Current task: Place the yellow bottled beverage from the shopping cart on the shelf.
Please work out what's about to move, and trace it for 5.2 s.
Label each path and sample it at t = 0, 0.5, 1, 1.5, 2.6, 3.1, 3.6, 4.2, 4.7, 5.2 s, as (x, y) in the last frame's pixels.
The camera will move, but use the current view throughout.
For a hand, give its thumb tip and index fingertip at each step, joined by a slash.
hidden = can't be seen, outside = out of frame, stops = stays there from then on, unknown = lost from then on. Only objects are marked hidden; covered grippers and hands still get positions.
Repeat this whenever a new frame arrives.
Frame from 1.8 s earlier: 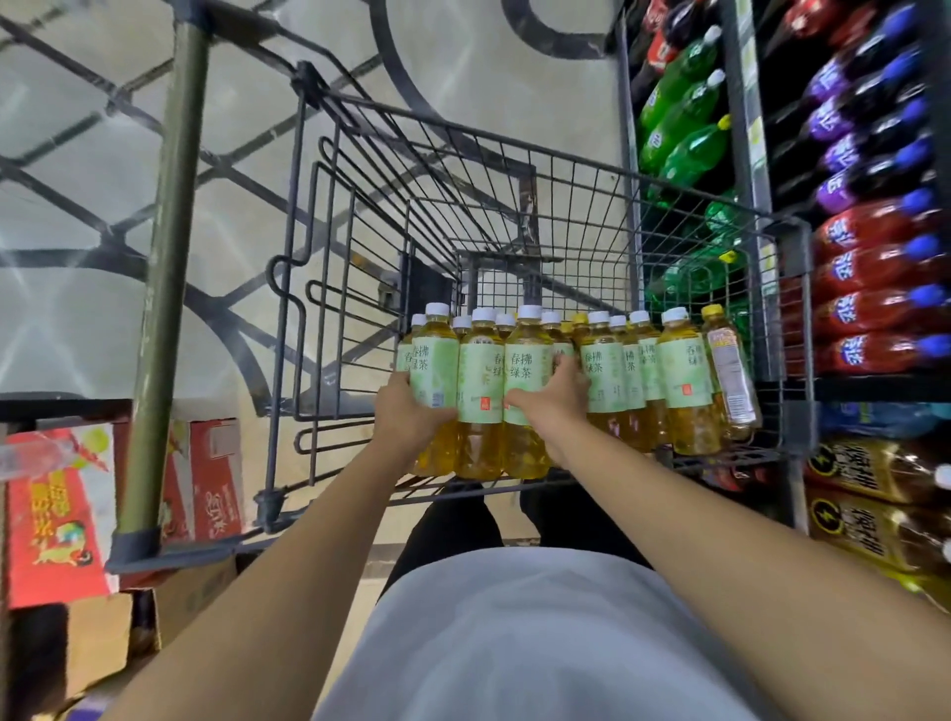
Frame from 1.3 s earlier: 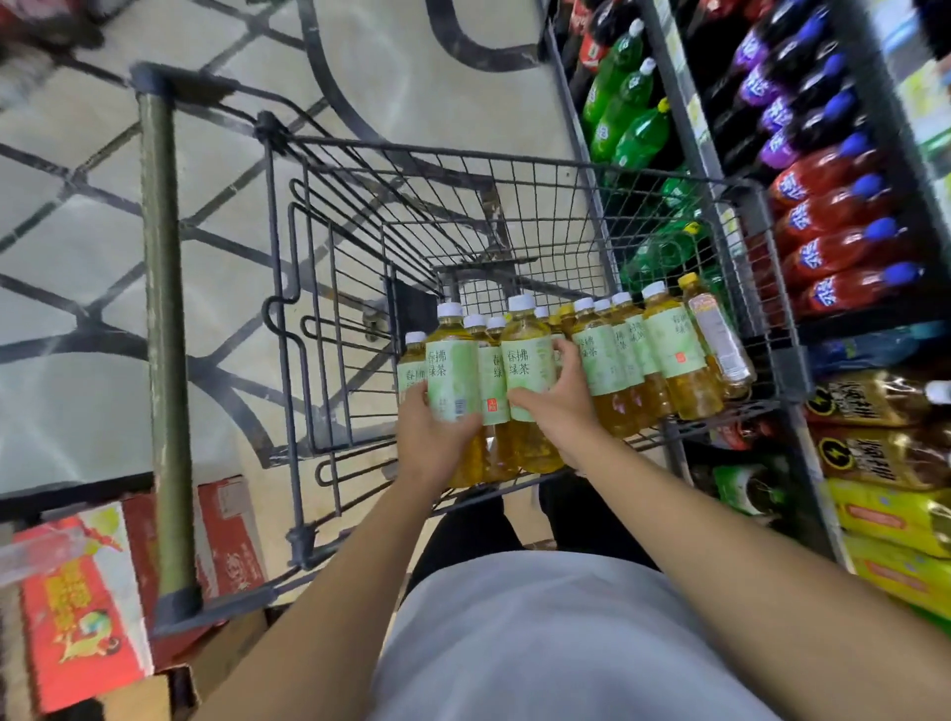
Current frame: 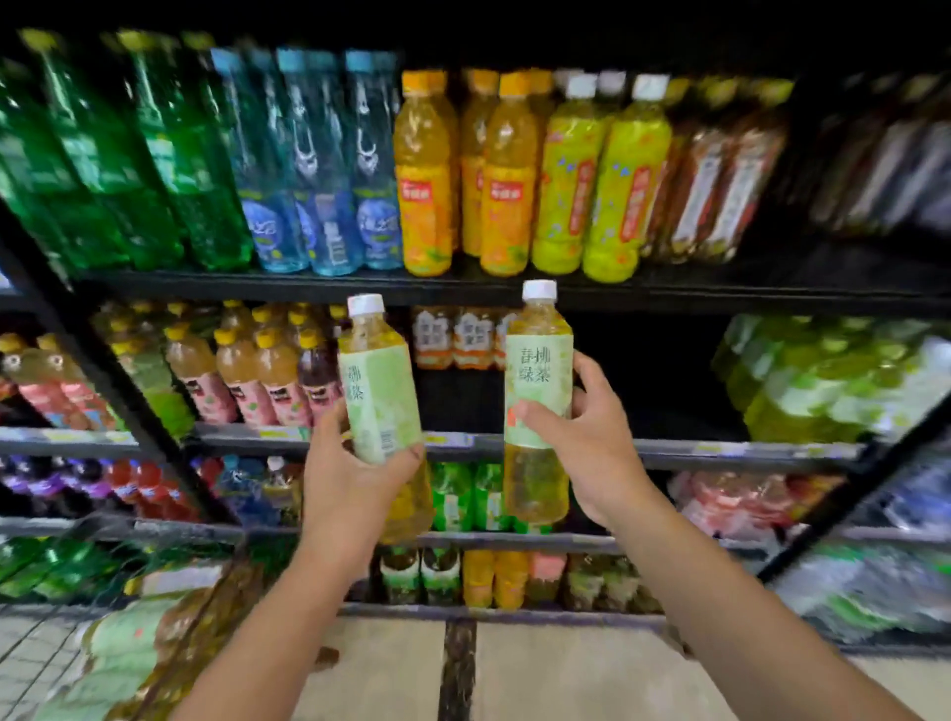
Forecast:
green-label tea bottle: (383, 416) (567, 99) outside outside outside outside outside outside outside outside
green-label tea bottle: (538, 401) outside outside outside outside outside outside outside outside outside
left hand: (418, 447)/(375, 401) (592, 157)/(540, 75) outside outside outside outside outside outside outside outside
right hand: (515, 409)/(546, 354) (740, 98)/(785, 17) outside outside outside outside outside outside outside outside

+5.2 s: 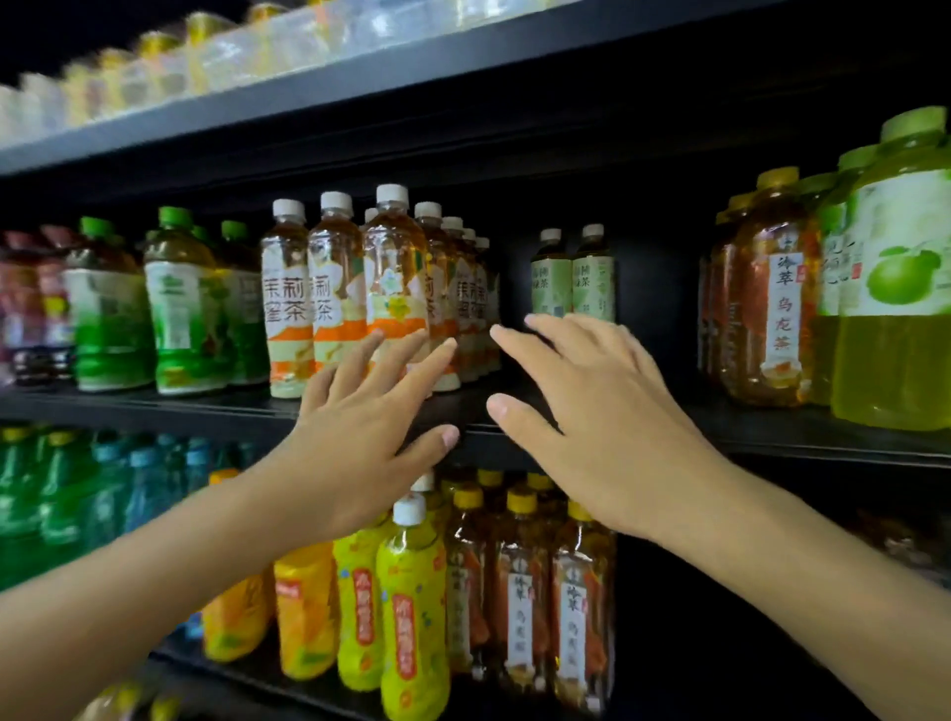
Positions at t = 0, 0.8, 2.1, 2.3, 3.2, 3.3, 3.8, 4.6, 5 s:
left hand: (461, 422)/(455, 326) outside unknown
right hand: (491, 382)/(492, 309) outside outside outside outside outside outside outside outside

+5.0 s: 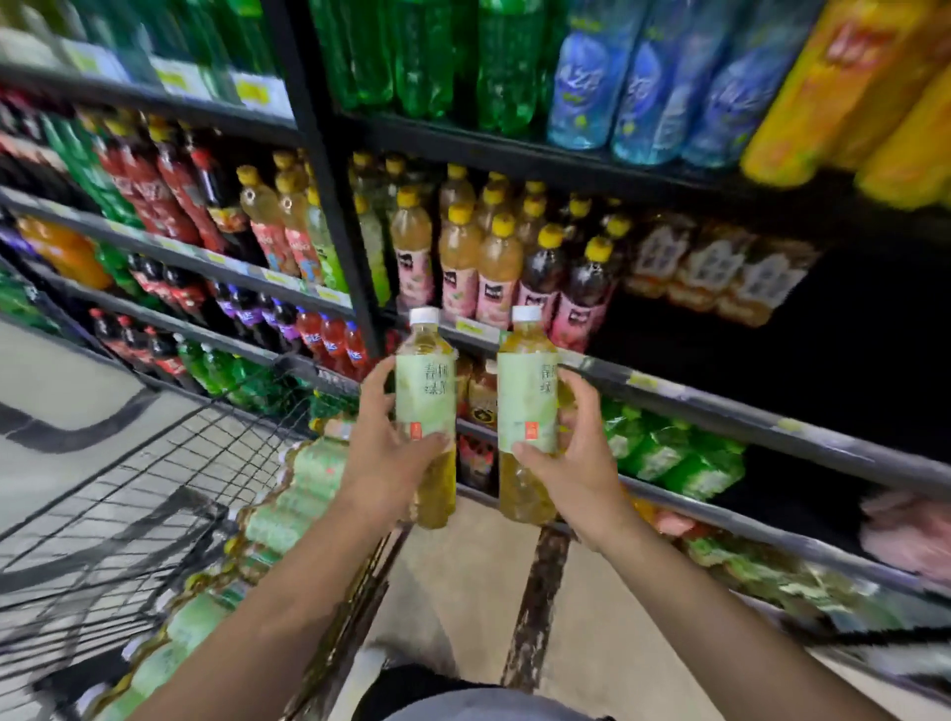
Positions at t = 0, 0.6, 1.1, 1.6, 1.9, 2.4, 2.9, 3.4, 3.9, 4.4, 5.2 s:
green-label tea bottle: (426, 416) (928, 177) hidden hidden hidden hidden outside outside outside outside outside
green-label tea bottle: (526, 415) outside hidden hidden hidden hidden hidden outside outside outside outside
left hand: (442, 442)/(406, 363) (949, 237)/outside unknown
right hand: (514, 445)/(551, 375) outside unknown

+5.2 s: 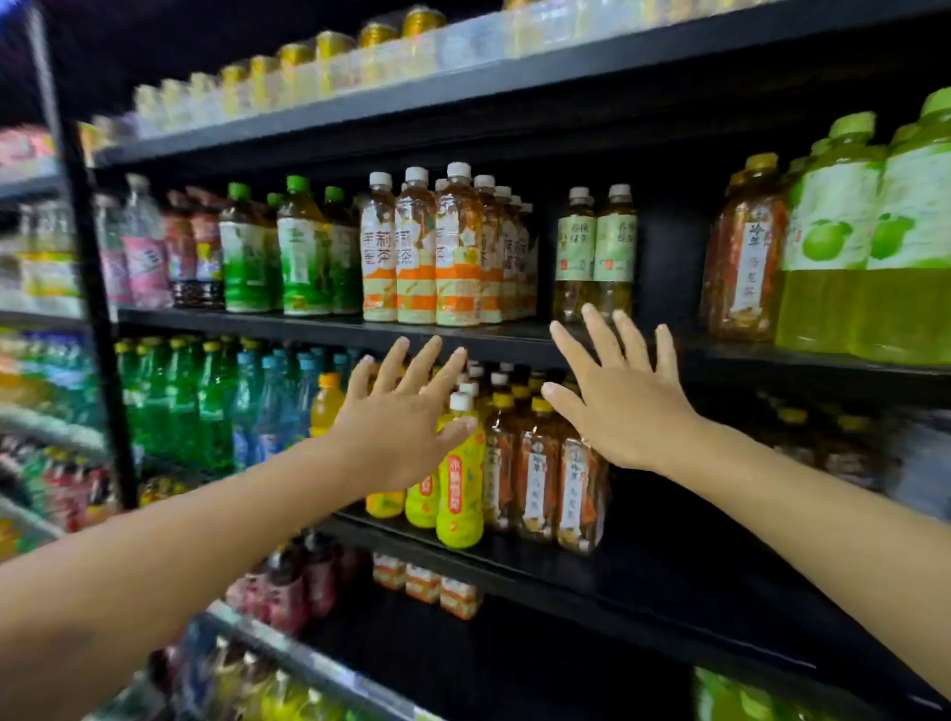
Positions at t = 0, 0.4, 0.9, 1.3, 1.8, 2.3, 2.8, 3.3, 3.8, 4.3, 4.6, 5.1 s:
left hand: (477, 411)/(462, 344) (211, 655)/(200, 548) outside outside outside outside outside outside outside outside outside outside
right hand: (546, 376)/(555, 317) (298, 612)/(321, 513) outside outside outside outside outside outside outside outside outside outside

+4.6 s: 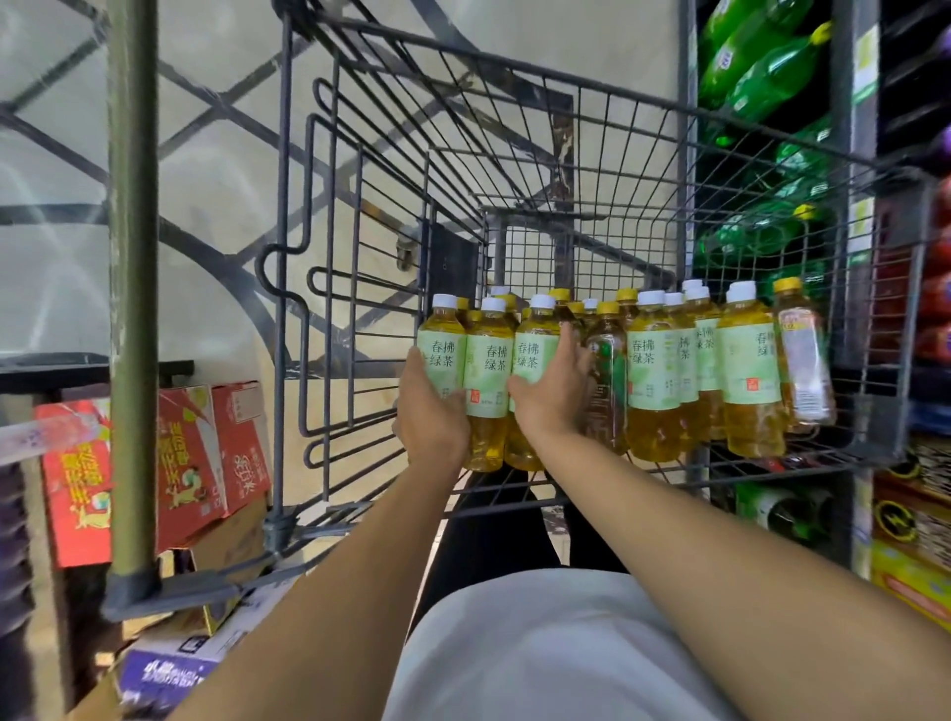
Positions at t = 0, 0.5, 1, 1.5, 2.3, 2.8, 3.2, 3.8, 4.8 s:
green-label tea bottle: (441, 376) (456, 358) (594, 400) outside hidden hidden hidden hidden hidden
green-label tea bottle: (535, 381) (561, 368) (711, 461) outside hidden hidden hidden hidden hidden
left hand: (460, 387)/(437, 354) (477, 380)/(438, 325) (601, 440)/(591, 342) outside unknown
right hand: (515, 377)/(570, 320) (543, 373)/(604, 303) (721, 480)/(797, 425) outside unknown

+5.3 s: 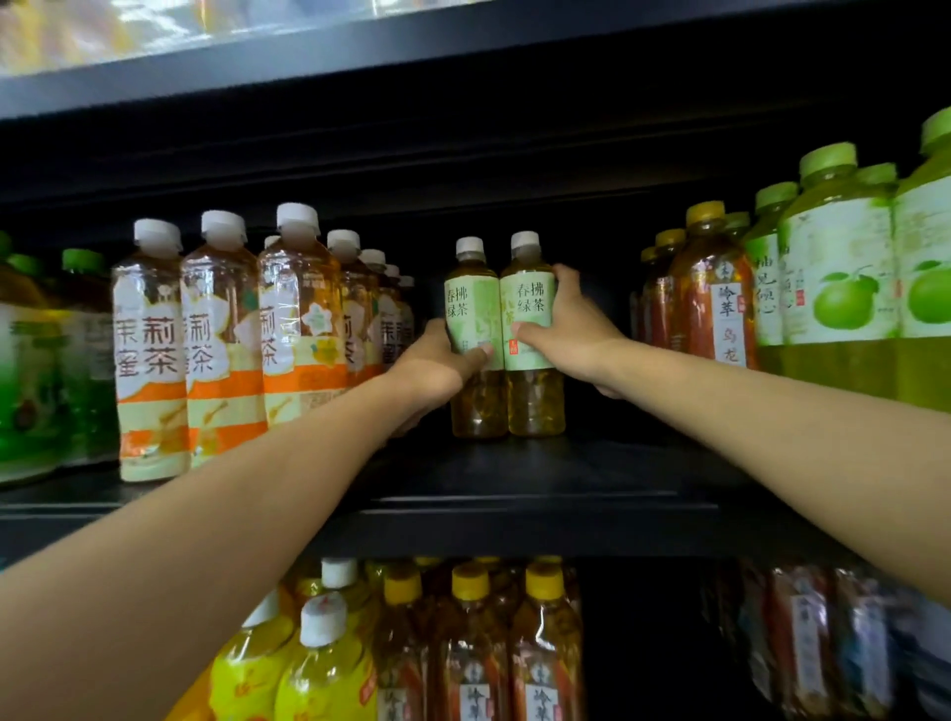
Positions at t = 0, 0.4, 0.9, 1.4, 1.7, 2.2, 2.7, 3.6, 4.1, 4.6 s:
left hand: (490, 345)/(466, 328) (504, 417)/(468, 333) outside/(221, 559) outside unknown
right hand: (514, 322)/(547, 266) (534, 372)/(546, 283) (348, 673)/(366, 510) outside unknown

